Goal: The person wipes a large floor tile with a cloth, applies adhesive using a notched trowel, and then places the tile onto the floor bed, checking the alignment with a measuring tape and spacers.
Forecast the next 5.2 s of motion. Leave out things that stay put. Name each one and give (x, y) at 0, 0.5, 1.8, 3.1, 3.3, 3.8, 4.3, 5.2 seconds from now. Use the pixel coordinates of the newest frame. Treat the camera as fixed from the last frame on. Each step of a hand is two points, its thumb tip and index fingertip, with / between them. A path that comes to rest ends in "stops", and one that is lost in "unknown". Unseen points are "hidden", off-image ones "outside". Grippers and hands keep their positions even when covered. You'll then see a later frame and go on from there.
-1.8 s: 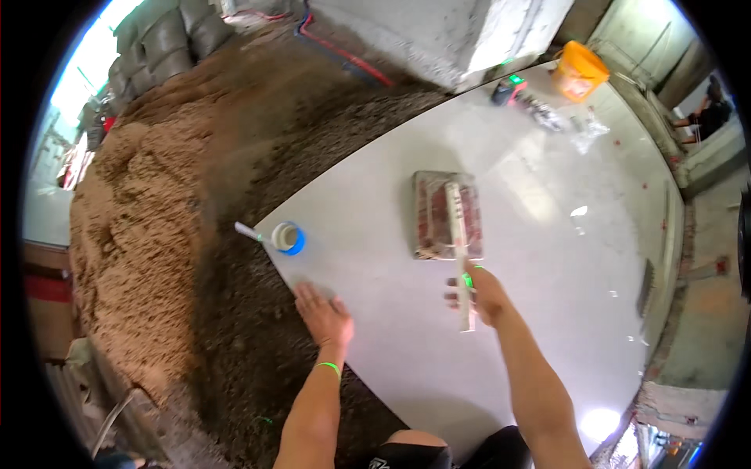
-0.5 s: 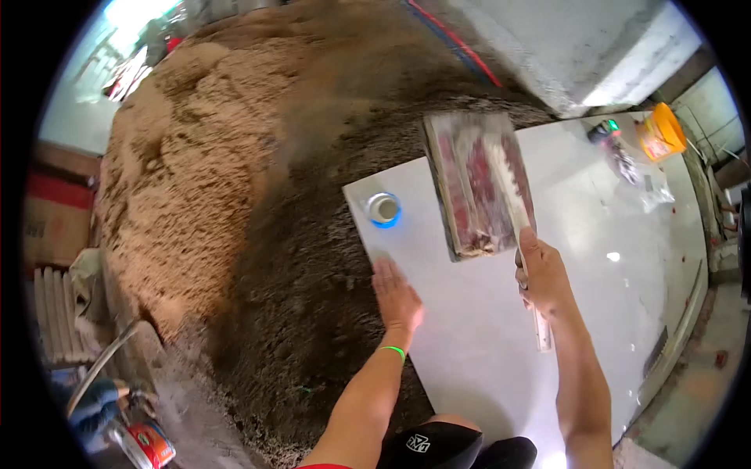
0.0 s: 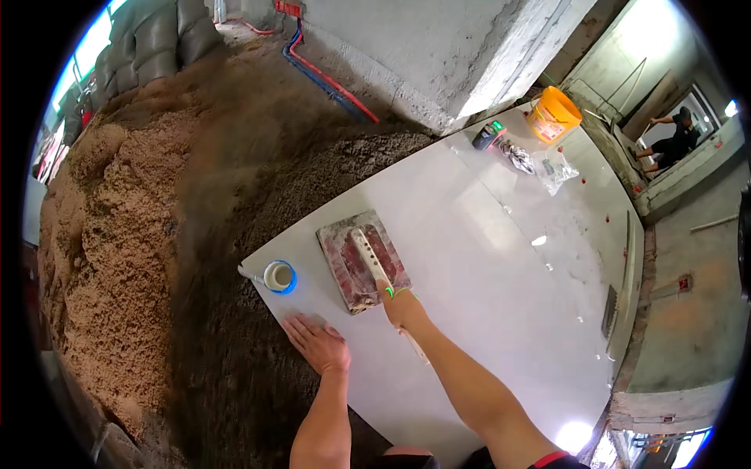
rubber tile beater with white handle: (364, 260) (459, 226) (409, 324) (439, 381) (439, 395) (448, 400) (484, 454) (413, 348)
left hand: (326, 328)/(297, 316) (329, 323)/(292, 314) (328, 325)/(294, 316) (322, 316)/(292, 304) (329, 308)/(299, 298) (344, 336)/(316, 314) (341, 341)/(313, 321) (331, 344)/(302, 328)
right hand: (381, 282)/(396, 313) (465, 286)/(458, 301) (435, 359)/(439, 369) (484, 420)/(478, 422) (477, 415)/(483, 414) (503, 439)/(500, 432) outside (452, 368)/(451, 386)

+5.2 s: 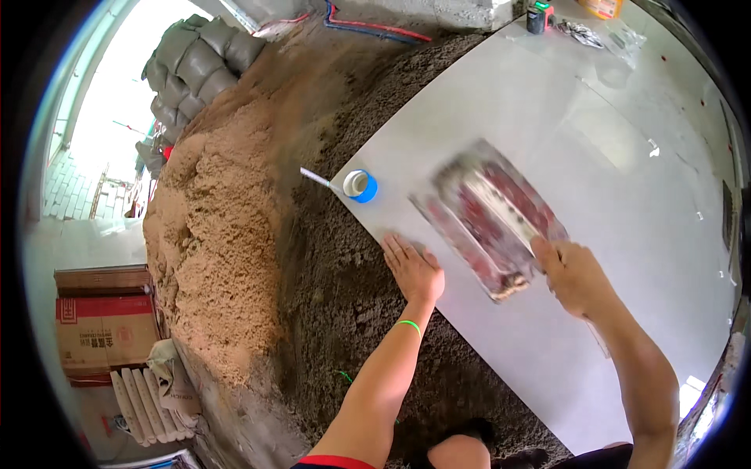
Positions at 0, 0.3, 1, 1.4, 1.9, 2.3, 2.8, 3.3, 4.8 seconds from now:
rubber tile beater with white handle: (490, 220) (460, 183) (426, 172) (438, 179) (460, 192) (482, 209) stops
height gauge with blue base and ruler: (359, 186) (359, 186) (359, 186) (359, 186) (359, 186) (359, 186) (359, 186) (359, 186) (558, 403)
left hand: (425, 250)/(394, 236) (428, 252)/(398, 235) (433, 253)/(403, 239) (429, 252)/(399, 237) (402, 243)/(377, 228) (414, 249)/(392, 232) (412, 251)/(386, 235) (400, 268)/(382, 249) (517, 403)/(519, 402)
right hand: (541, 246)/(548, 278) (498, 207)/(511, 232) (459, 164)/(477, 198) (461, 193)/(476, 212) (468, 209)/(485, 245) (493, 243)/(499, 249) (620, 267)/(640, 260) (611, 270)/(634, 258) (532, 456)/(563, 433)

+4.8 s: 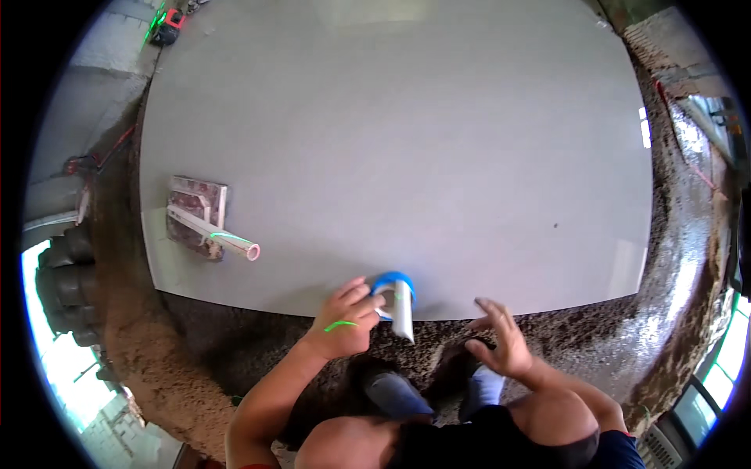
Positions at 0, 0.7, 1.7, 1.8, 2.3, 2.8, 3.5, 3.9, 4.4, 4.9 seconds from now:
height gauge with blue base and ruler: (395, 295) (423, 298) (634, 290) (636, 293) (632, 285) (632, 285) (632, 285) (632, 285) hidden hidden
left hand: (370, 319)/(372, 317) (328, 239)/(323, 224) (300, 233)/(296, 213) (299, 231)/(296, 210) (294, 233)/(287, 212) (318, 229)/(293, 198) (454, 75)/(426, 36) (487, 17)/outside (494, 28)/(479, 3) unknown
right hand: (464, 350)/(475, 305) (451, 335)/(459, 298) (637, 302)/(644, 291) (639, 305)/(649, 296) (557, 311)/(571, 294) (653, 189)/(668, 191) (583, 174)/(603, 167) (587, 195)/(607, 187) (472, 115)/(491, 88) (282, 78)/(288, 47)

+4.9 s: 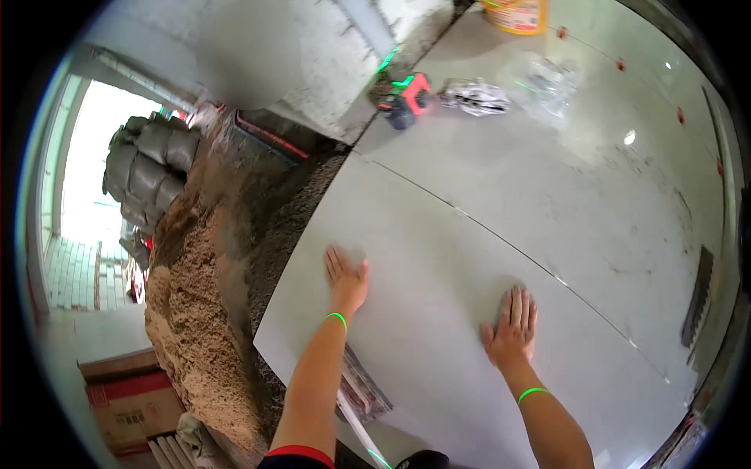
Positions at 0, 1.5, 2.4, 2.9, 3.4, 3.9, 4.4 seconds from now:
right hand: (489, 327)/(514, 295) (462, 259)/(496, 228) (482, 291)/(508, 260) (515, 185)/(541, 165) stops

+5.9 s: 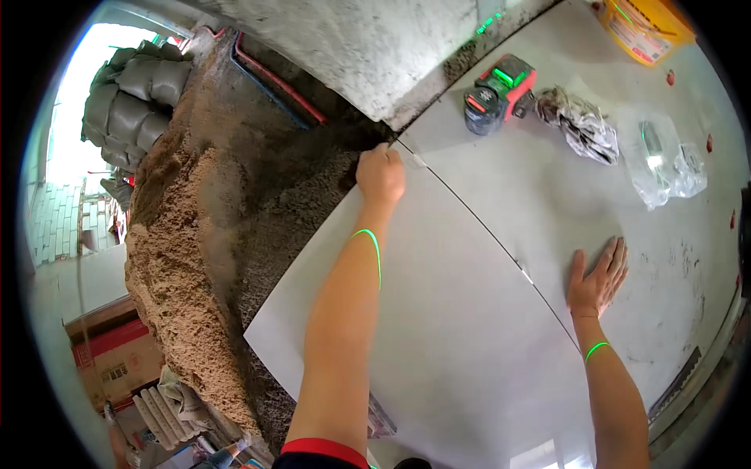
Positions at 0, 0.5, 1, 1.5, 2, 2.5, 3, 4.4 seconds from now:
left hand: (389, 151)/(387, 154) (374, 175)/(344, 158) (421, 302)/(394, 278) (390, 266)/(365, 247) (437, 392)/(438, 382) (288, 424)/(284, 415) (302, 413)/(297, 411) (603, 415)/(623, 399)

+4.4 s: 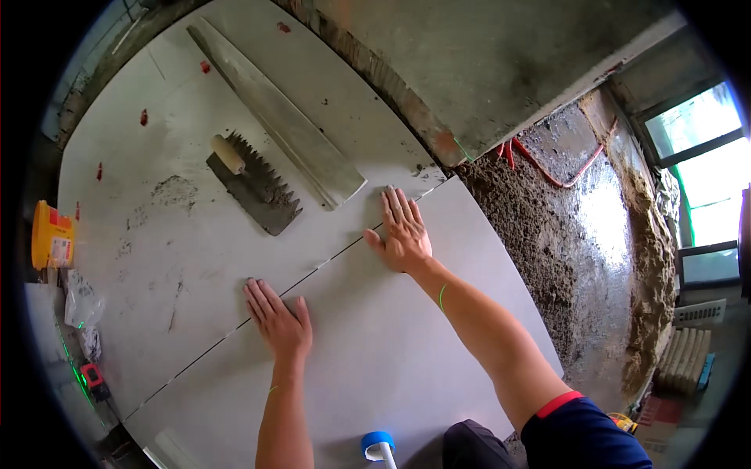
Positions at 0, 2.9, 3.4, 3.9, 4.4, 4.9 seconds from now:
right hand: (369, 231)/(387, 193) outside outside outside outside (509, 374)/(528, 357)

